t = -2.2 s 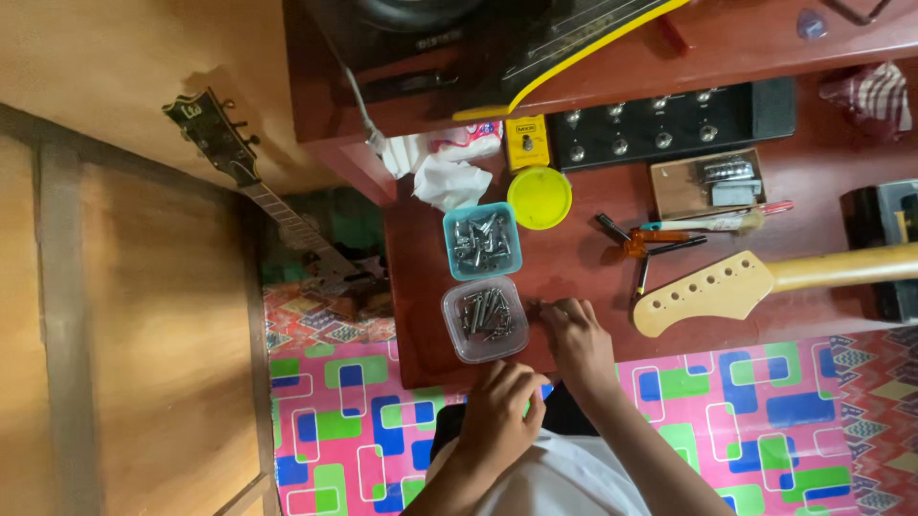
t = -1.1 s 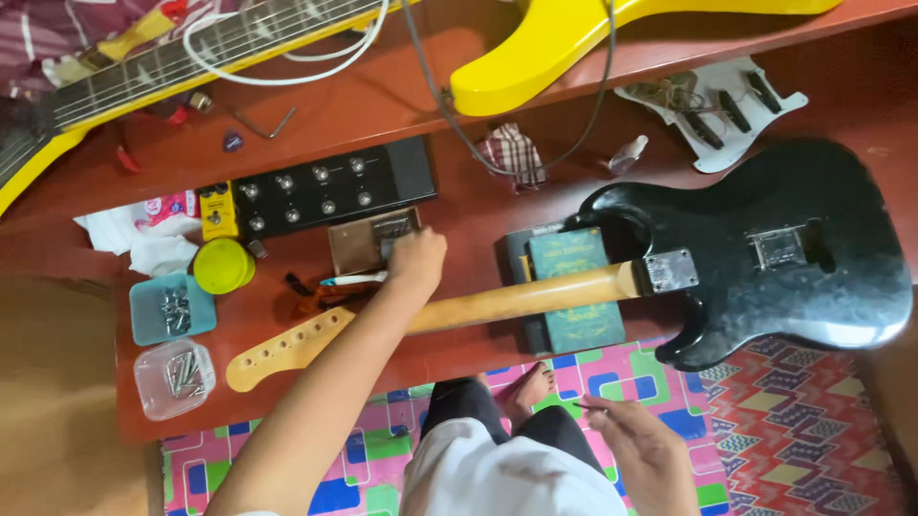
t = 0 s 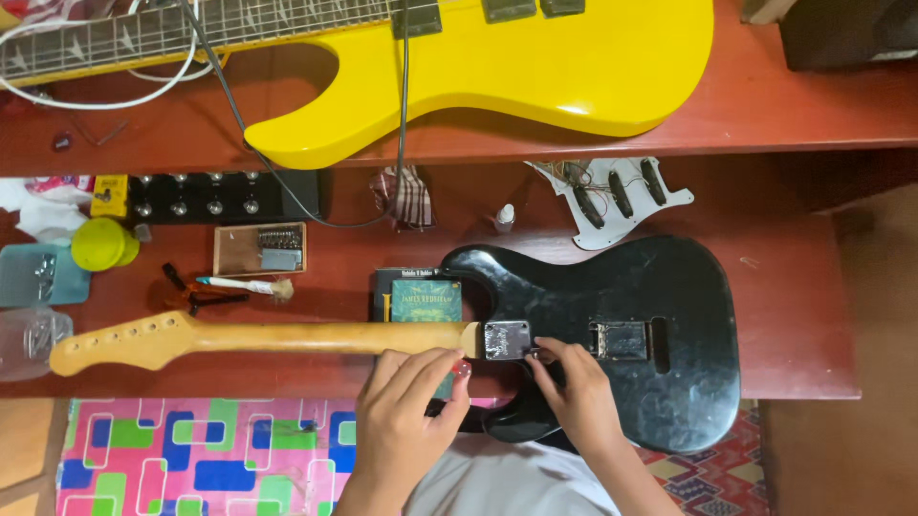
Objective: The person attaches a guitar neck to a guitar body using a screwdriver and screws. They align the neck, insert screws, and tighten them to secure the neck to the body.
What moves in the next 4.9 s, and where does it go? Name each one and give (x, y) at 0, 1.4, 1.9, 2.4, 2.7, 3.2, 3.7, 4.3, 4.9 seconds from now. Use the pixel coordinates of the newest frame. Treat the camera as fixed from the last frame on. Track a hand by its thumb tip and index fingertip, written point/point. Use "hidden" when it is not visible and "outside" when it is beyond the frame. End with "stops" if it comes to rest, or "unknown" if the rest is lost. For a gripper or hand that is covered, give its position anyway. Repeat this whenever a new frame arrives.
red-handled screwdriver: (460, 370) (620, 365) (602, 359) (596, 347) (605, 331) (597, 348) (593, 373) (599, 363) (592, 359)
long silver screw: (529, 351) (536, 352) (533, 355) (538, 359) (542, 361) (549, 366) (537, 363) hidden hidden
left hand: (457, 365)/(458, 350) (537, 356)/(539, 346) (534, 360)/(537, 352) (634, 366)/(632, 328) (623, 340)/(628, 325) (514, 364)/(509, 310) (485, 368)/(490, 314) (625, 366)/(629, 353) (616, 370)/(625, 349)
right hand: (533, 363)/(539, 341) (611, 362)/(592, 372) (582, 356)/(580, 360) (570, 349)/(573, 356) (589, 352)/(584, 345) (595, 358)/(599, 333) (591, 381)/(601, 361) (589, 366)/(593, 353) (582, 357)/(590, 352)

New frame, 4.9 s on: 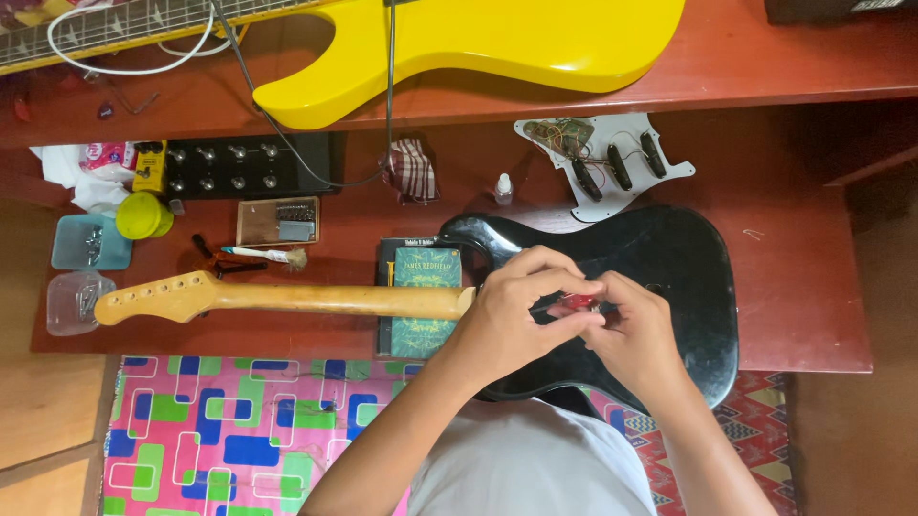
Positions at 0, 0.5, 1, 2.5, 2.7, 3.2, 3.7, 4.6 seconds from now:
red-handled screwdriver: (568, 304) (559, 300) (564, 304) (554, 312) (553, 310) (543, 304) (543, 308) (546, 302)
left hand: (588, 310)/(597, 291) (578, 306)/(581, 283) (585, 315)/(591, 296) (569, 324)/(572, 304) (564, 319)/(574, 298) (559, 319)/(567, 292) (565, 320)/(568, 300) (560, 308)/(568, 289)
right hand: (565, 308)/(573, 304) (564, 312)/(575, 291) (556, 305)/(569, 299) (551, 319)/(567, 309) (551, 318)/(565, 322) (551, 315)/(561, 315) (545, 320)/(555, 305) (549, 315)/(551, 311)

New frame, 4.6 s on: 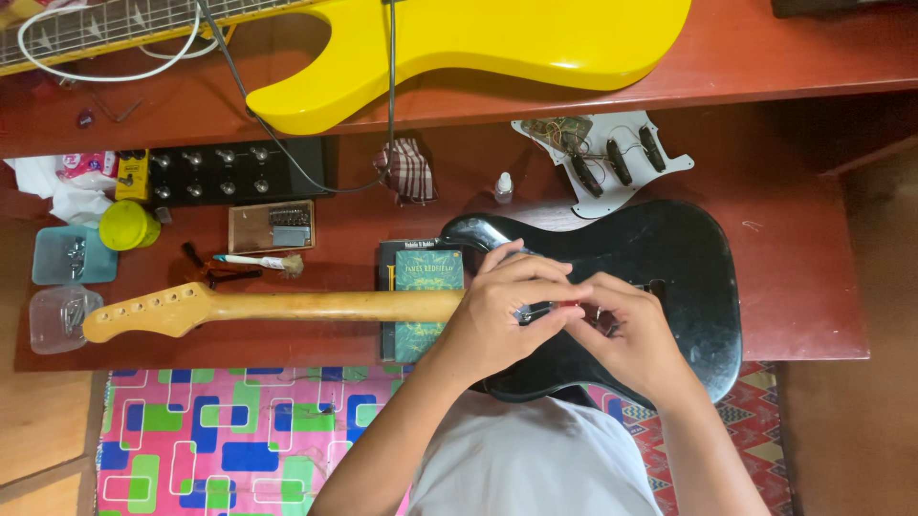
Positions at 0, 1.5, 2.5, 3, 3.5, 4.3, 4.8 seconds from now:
left hand: (576, 312)/(583, 293) (569, 312)/(579, 294) (576, 318)/(577, 301) (566, 312)/(572, 301) (464, 334)/(479, 279) (465, 327)/(496, 275) (462, 327)/(500, 277)
right hand: (561, 318)/(563, 314) (556, 316)/(564, 312) (554, 317)/(565, 317) (560, 315)/(559, 293) (564, 319)/(564, 307) (583, 317)/(581, 309) (565, 306)/(567, 302)

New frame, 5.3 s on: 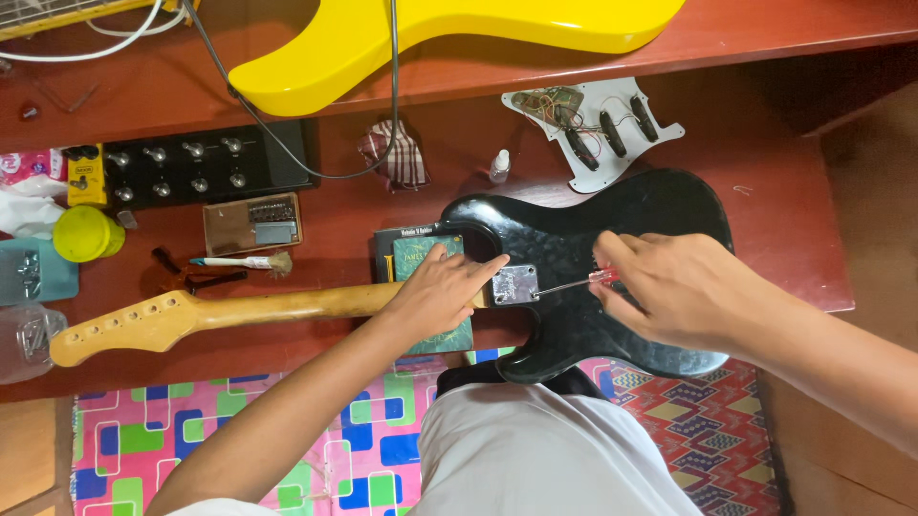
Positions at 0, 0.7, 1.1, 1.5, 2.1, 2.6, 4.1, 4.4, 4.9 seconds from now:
red-handled screwdriver: (590, 280) (584, 278) (583, 280) (580, 278) (579, 279) (579, 287) (550, 273) stops
left hand: (470, 303)/(505, 256) (470, 305)/(505, 257) (469, 308)/(504, 259) (469, 307)/(504, 258) (468, 306)/(504, 258) (468, 305)/(505, 258) (469, 307)/(508, 250) (471, 308)/(510, 250) (504, 309)/(495, 265)
right hand: (598, 286)/(629, 276) (585, 275)/(635, 272) (587, 276)/(634, 273) (583, 275)/(629, 272) (586, 282)/(608, 266) (585, 292)/(613, 284) (538, 303)/(535, 264) stops

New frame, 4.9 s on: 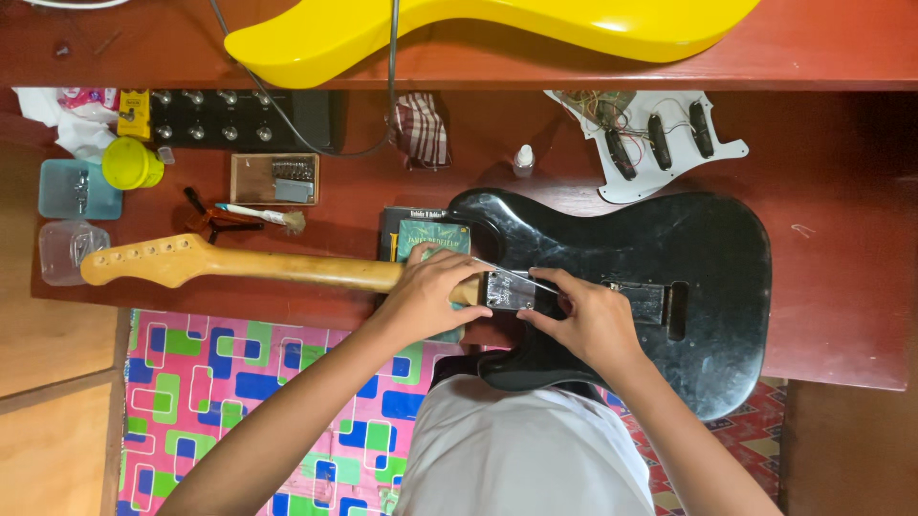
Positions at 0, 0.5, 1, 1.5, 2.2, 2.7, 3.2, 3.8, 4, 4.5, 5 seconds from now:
red-handled screwdriver: (552, 291) (553, 291) (557, 291) (559, 298) (580, 280) (282, 326) outside (9, 269) (12, 259) outside (97, 355)
long silver screw: hidden hidden hidden hidden hidden hidden hidden hidden hidden outside (115, 383)
left hand: (490, 316)/(491, 268) (488, 316)/(493, 266) (487, 316)/(494, 269) (487, 313)/(491, 270) (475, 322)/(473, 258) (253, 325)/(290, 295) outside/(38, 297) (6, 271)/(32, 277) (1, 263)/(31, 274) outside (126, 377)/(137, 372)
right hand: (529, 318)/(533, 274) (524, 315)/(532, 274) (533, 322)/(543, 267) (534, 318)/(539, 272) (552, 315)/(565, 264) (301, 357)/(292, 350) (102, 366)/(102, 317) (127, 262)/(128, 271) (137, 265)/(140, 274) outside (135, 395)/(148, 374)

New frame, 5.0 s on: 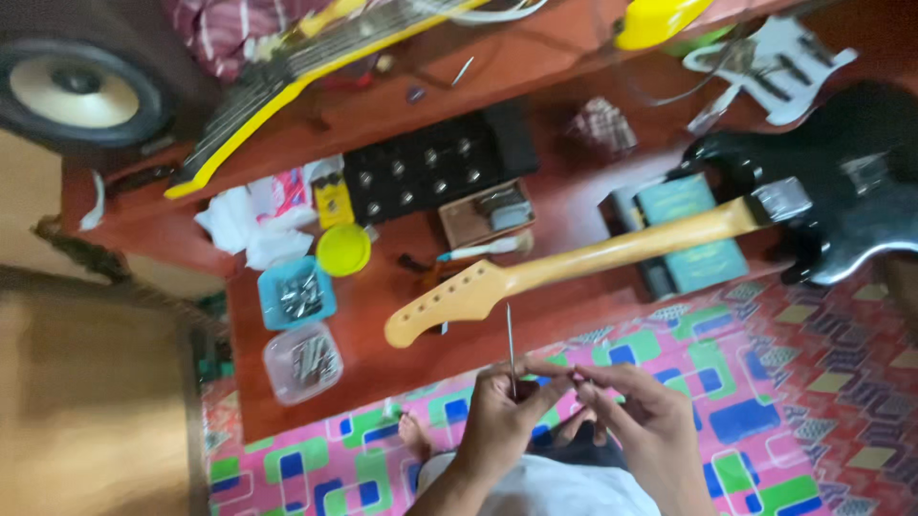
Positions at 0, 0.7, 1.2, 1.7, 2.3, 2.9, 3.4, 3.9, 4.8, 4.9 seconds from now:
red-handled screwdriver: (512, 376) (729, 217) (757, 195) outside (906, 148) (898, 145) (883, 139) (883, 125) (901, 107) (899, 109)
long silver screw: (577, 376) (788, 181) (772, 179) (849, 139) (816, 166) (809, 165) (810, 168) (858, 130) hidden hidden
left hand: (568, 375)/(569, 370) (754, 222)/(749, 216) (766, 192)/(761, 194) outside (793, 184)/(792, 170) (784, 186)/(788, 175) (786, 188)/(787, 177) (805, 173)/(796, 143) outside outside
right hand: (581, 394)/(576, 370) (799, 190)/(791, 188) (769, 197)/(770, 180) outside (916, 138)/(887, 154) (899, 135)/(877, 156) (867, 134)/(885, 147) (870, 121)/(870, 143) (872, 143)/(861, 139) (870, 145)/(869, 143)

